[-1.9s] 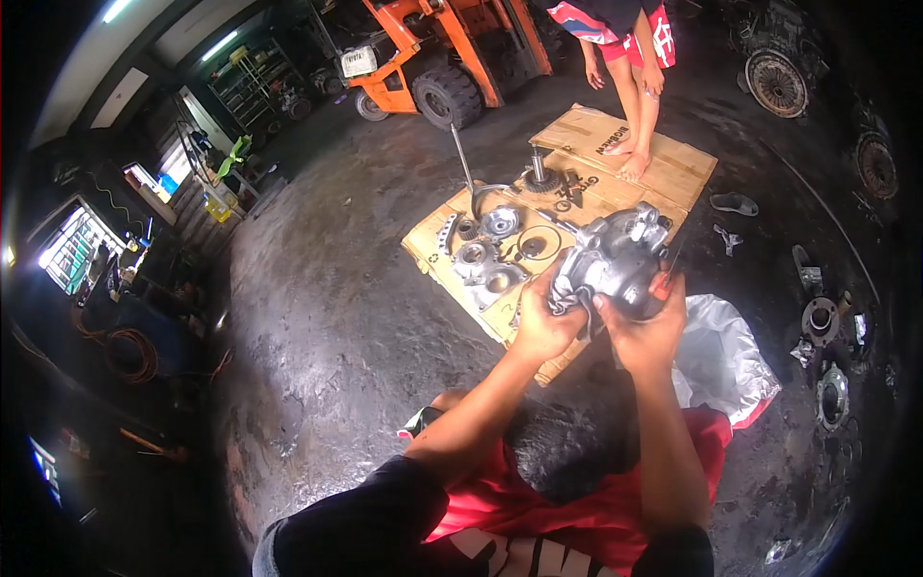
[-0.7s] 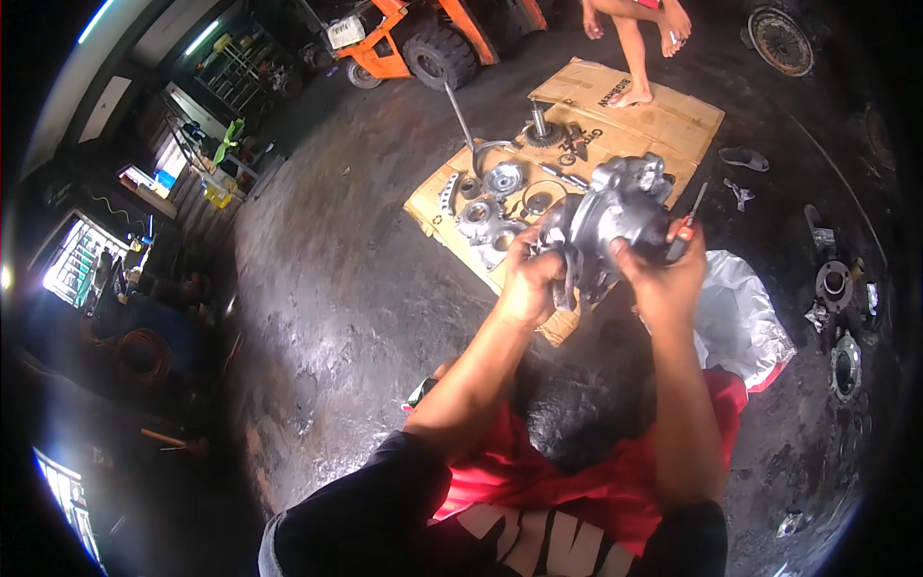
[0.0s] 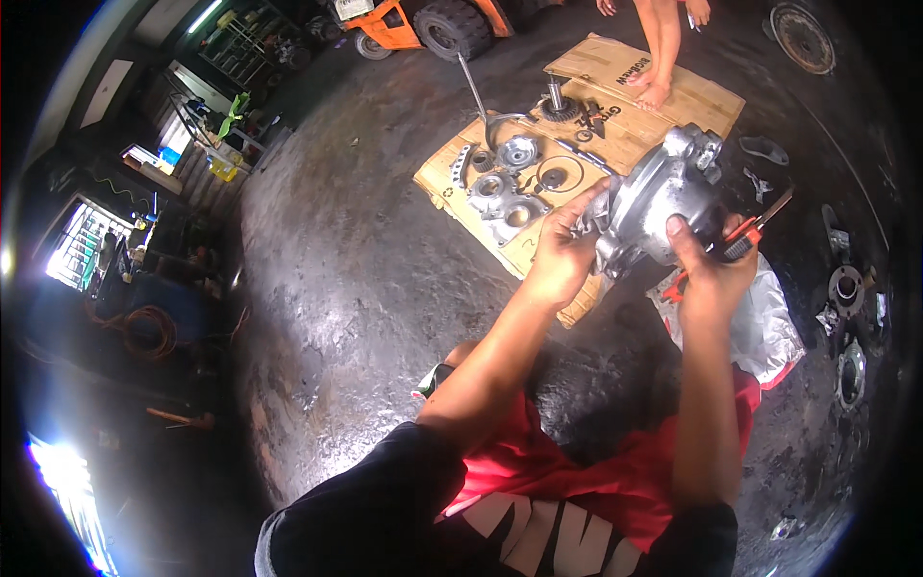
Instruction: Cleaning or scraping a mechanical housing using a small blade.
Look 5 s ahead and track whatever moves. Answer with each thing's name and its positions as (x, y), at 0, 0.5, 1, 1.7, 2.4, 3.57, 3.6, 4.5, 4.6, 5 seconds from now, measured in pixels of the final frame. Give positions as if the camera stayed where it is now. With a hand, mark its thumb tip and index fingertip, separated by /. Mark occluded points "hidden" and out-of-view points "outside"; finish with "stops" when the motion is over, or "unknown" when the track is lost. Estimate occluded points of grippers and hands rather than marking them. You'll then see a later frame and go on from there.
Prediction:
silver metal housing: (663, 202) (641, 198) (621, 246) (586, 239) (590, 245) (588, 249) (588, 249) (591, 251) (592, 251) (591, 226)
red utility knife: (730, 242) (716, 274) (661, 269) (611, 286) (616, 290) (611, 286) (611, 287) (608, 285) (626, 282) (586, 341)
grey rag: (591, 219) (570, 232) (578, 243) (555, 249) (557, 256) (537, 255) (538, 255) (538, 256) (533, 258) (507, 254)
left hand: (600, 216)/(605, 182) (631, 227)/(610, 194) (616, 262)/(590, 229) (579, 267)/(560, 237) (582, 269)/(558, 237) (577, 271)/(564, 237) (575, 272)/(564, 237) (581, 277)/(570, 243) (581, 279)/(569, 241) (534, 297)/(550, 215)
right hand: (675, 215)/(716, 223) (703, 243)/(712, 232) (644, 275)/(652, 263) (608, 282)/(610, 261) (608, 289)/(611, 274) (609, 281)/(611, 261) (608, 282)/(609, 263) (603, 284)/(606, 272) (613, 271)/(615, 259) (587, 337)/(590, 315)

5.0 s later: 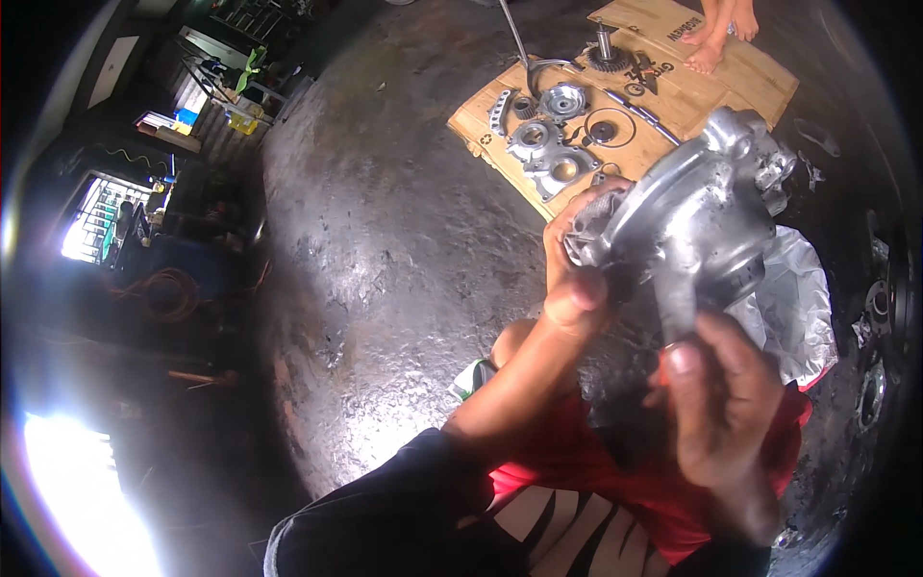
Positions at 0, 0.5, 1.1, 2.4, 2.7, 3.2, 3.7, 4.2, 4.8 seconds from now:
silver metal housing: (697, 209) (682, 196) (672, 198) (669, 264) (674, 242) (659, 234) (706, 216) (717, 190) (796, 215)
red utility knife: (675, 353) (742, 301) (690, 317) (715, 326) (737, 301) (684, 353) (702, 353) (695, 304) (719, 336)
grey rag: (588, 231) (580, 218) (582, 219) hidden hidden hidden (580, 228) hidden (804, 258)
left hand: (627, 298)/(637, 184) (589, 222)/(629, 169) (613, 228)/(622, 177) (650, 230)/(637, 215) (621, 200)/(671, 190) (566, 184)/(621, 166) (525, 171)/(575, 182) unknown
right hand: (677, 350)/(681, 320) (774, 254)/(757, 258) (735, 235)/(724, 220) (742, 268)/(732, 274) (780, 237)/(768, 232) (729, 250)/(712, 230) (761, 232)/(733, 213) (757, 198)/(737, 176) (815, 223)/(793, 187)

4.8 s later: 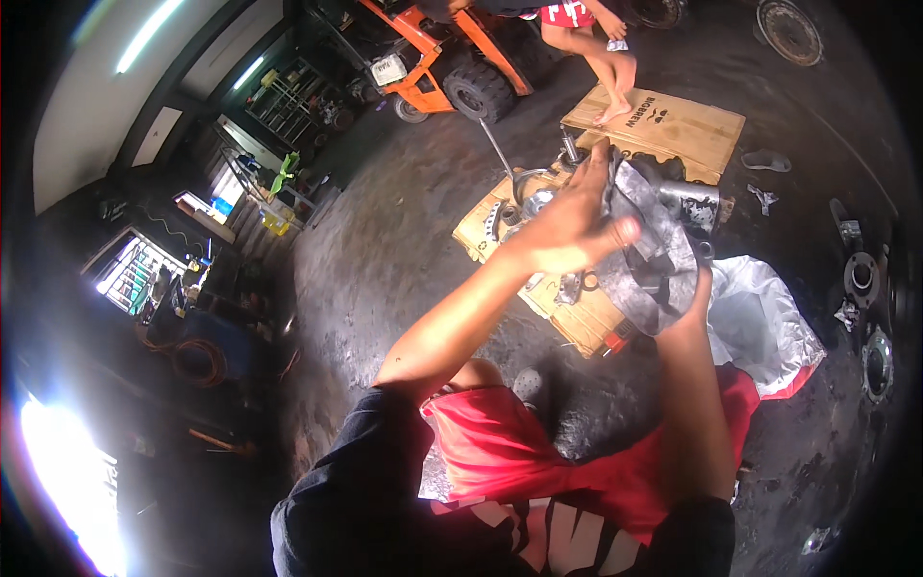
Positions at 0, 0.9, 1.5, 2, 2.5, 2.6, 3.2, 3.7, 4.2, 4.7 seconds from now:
silver metal housing: (660, 231) (683, 231) (672, 202) (661, 215) (661, 218) (660, 219) (665, 222) (660, 231) (650, 232) (658, 235)
red utility knife: (620, 336) (642, 367) (641, 355) (631, 356) (622, 357) (619, 359) (616, 368) (635, 361) (647, 382) (657, 379)
grey rag: (649, 252) (663, 271) (655, 279) (660, 288) (652, 287) (648, 283) (648, 280) (642, 272) (615, 302) (601, 279)
left hand: (641, 252)/(595, 137) (677, 271)/(648, 149) (631, 251)/(597, 160) (650, 298)/(617, 227) (641, 265)/(624, 186) (638, 260)/(614, 161) (657, 253)/(626, 161) (637, 285)/(611, 198) (614, 291)/(601, 196) (565, 200)/(565, 184)
right hand: (680, 228)/(654, 212) (701, 242)/(686, 228) (714, 222)/(679, 203) (703, 243)/(693, 233) (693, 234)/(673, 222) (692, 234)/(674, 224) (693, 247)/(674, 246) (685, 252)/(676, 236) (708, 254)/(697, 254) (728, 238)/(701, 234)

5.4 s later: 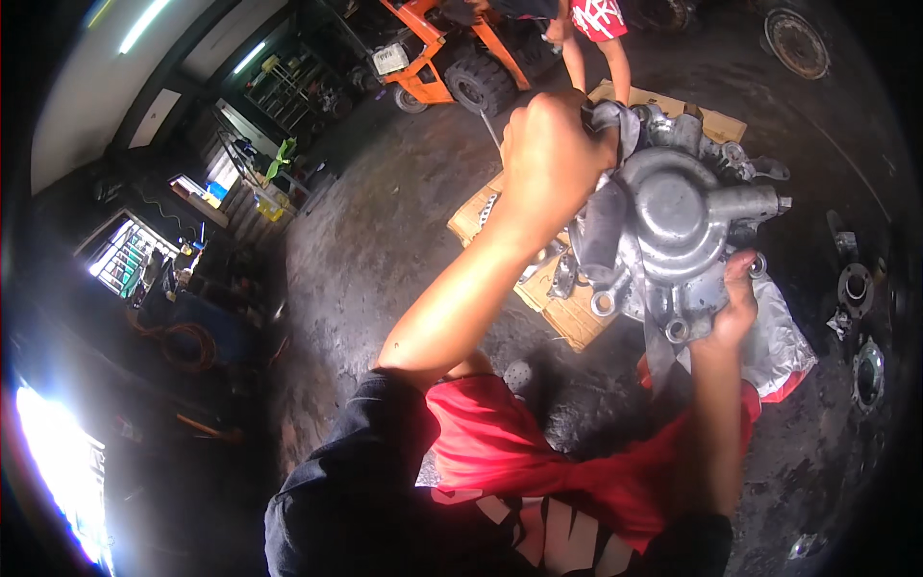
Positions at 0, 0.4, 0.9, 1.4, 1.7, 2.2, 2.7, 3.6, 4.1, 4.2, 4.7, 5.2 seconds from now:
silver metal housing: (675, 224) (702, 221) (683, 230) (648, 247) (626, 257) (597, 266) (606, 287) (542, 268) (541, 266) (543, 271) (569, 287) (570, 291)
red utility knife: (648, 369) (649, 366) (651, 362) (653, 359) (649, 367) (675, 365) (699, 357) (693, 326) (730, 331) (701, 290) (653, 289) (636, 313)
grey rag: (609, 209) (654, 205) (646, 243) (555, 256) (546, 297) (505, 299) (521, 338) (539, 328) (541, 316) (541, 336) (568, 350) (565, 351)
left hand: (598, 130)/(581, 124) (668, 248)/(633, 148) (664, 236)/(641, 205) (551, 219)/(569, 213) (514, 223)/(584, 227) (464, 219)/(547, 214) (523, 271)/(565, 268) (503, 260)/(537, 244) (515, 267)/(526, 254) (516, 275)/(534, 243) (553, 267)/(586, 259) (552, 272)/(579, 263)
right hand: (740, 250)/(717, 227) (731, 252)/(719, 229) (698, 278)/(697, 236) (720, 245)/(691, 237) (704, 251)/(677, 246) (706, 245)/(676, 253) (697, 235)/(690, 228) (660, 313)/(671, 285) (717, 281)/(730, 262) (716, 233)/(710, 229) (671, 264)/(671, 259) (629, 283)/(632, 267)

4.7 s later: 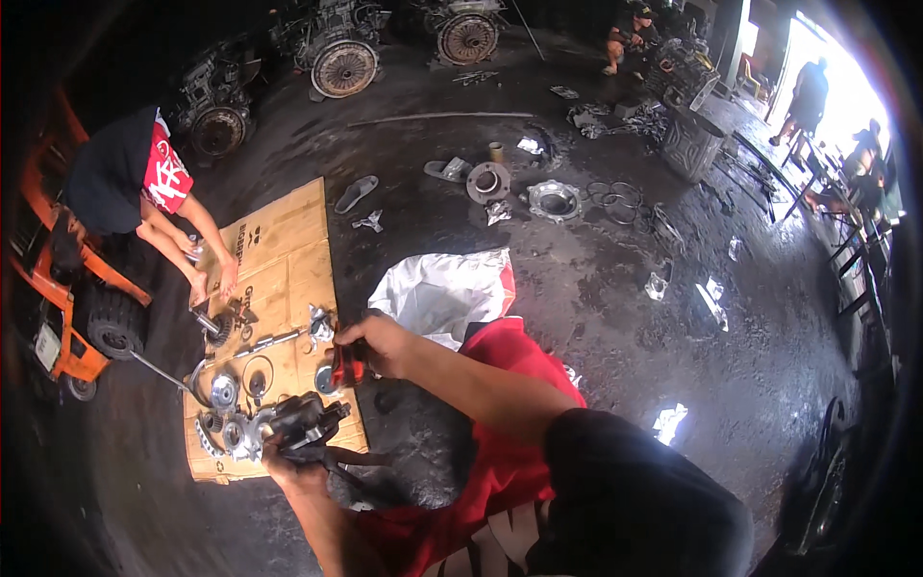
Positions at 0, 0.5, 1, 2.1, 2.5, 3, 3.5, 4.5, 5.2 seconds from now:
silver metal housing: (300, 427) (304, 428) (294, 430) (242, 477) (233, 483) (233, 481) (257, 451) (254, 454) (252, 457)
red utility knife: (346, 361) (354, 387) (341, 404) (330, 464) (332, 462) (338, 461) (352, 463) stops
grey rag: (353, 462) (353, 465) (269, 450) (228, 511) (225, 510) (235, 510) (264, 492) (263, 496) (253, 496)
left hand: (275, 427)/(288, 396) (279, 430)/(287, 404) (286, 432)/(289, 417) (222, 482)/(218, 432) (227, 497)/(196, 439) (247, 486)/(203, 439) (284, 460)/(248, 453) (283, 466)/(247, 459) (271, 462)/(221, 435)
right hand: (338, 331)/(334, 328) (326, 376)/(317, 365) (348, 412)/(326, 391) (336, 468)/(317, 451) (338, 463)/(321, 451) (337, 460)/(321, 451) (351, 460)/(332, 457) stops

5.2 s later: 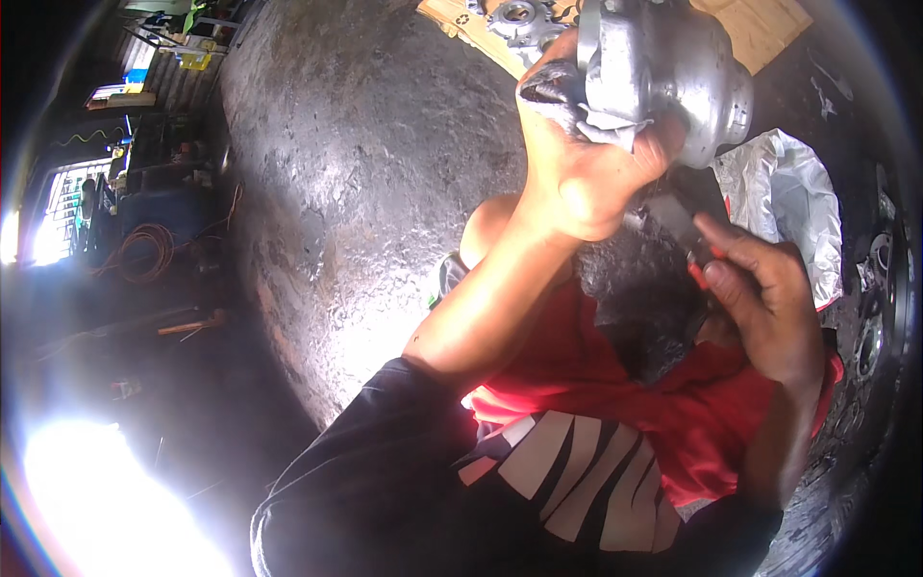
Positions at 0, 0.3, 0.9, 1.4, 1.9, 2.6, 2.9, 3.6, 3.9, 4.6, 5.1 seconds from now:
silver metal housing: (663, 84) (659, 83) (647, 87) (648, 87) (663, 89) (678, 94) (688, 99) (681, 97) (679, 98) (673, 142) (681, 163)
red utility knife: (704, 263) (722, 261) (709, 256) (704, 256) (709, 256) (708, 267) (710, 265) (710, 262) (707, 263) (713, 241) (710, 250)
grey rag: (571, 104) (567, 104) (547, 85) (547, 85) (572, 108) (592, 120) (605, 129) (596, 118) (595, 113) (597, 74) (607, 84)
left hand: (666, 120)/(677, 9) (670, 111)/(670, 15) (650, 109)/(641, 30) (645, 110)/(642, 44) (685, 128)/(658, 57) (683, 158)/(651, 81) (689, 165)/(659, 84) (682, 144)/(657, 76) (690, 151)/(674, 83) (673, 103)/(692, 97) (697, 126)/(711, 121)
right hand: (711, 266)/(700, 226) (727, 264)/(716, 221) (717, 254)/(704, 214) (711, 259)/(698, 220) (717, 256)/(705, 217) (713, 263)/(702, 225) (718, 256)/(707, 219) (717, 264)/(703, 226) (716, 260)/(704, 223) (732, 243)/(715, 208) (738, 249)/(710, 217)

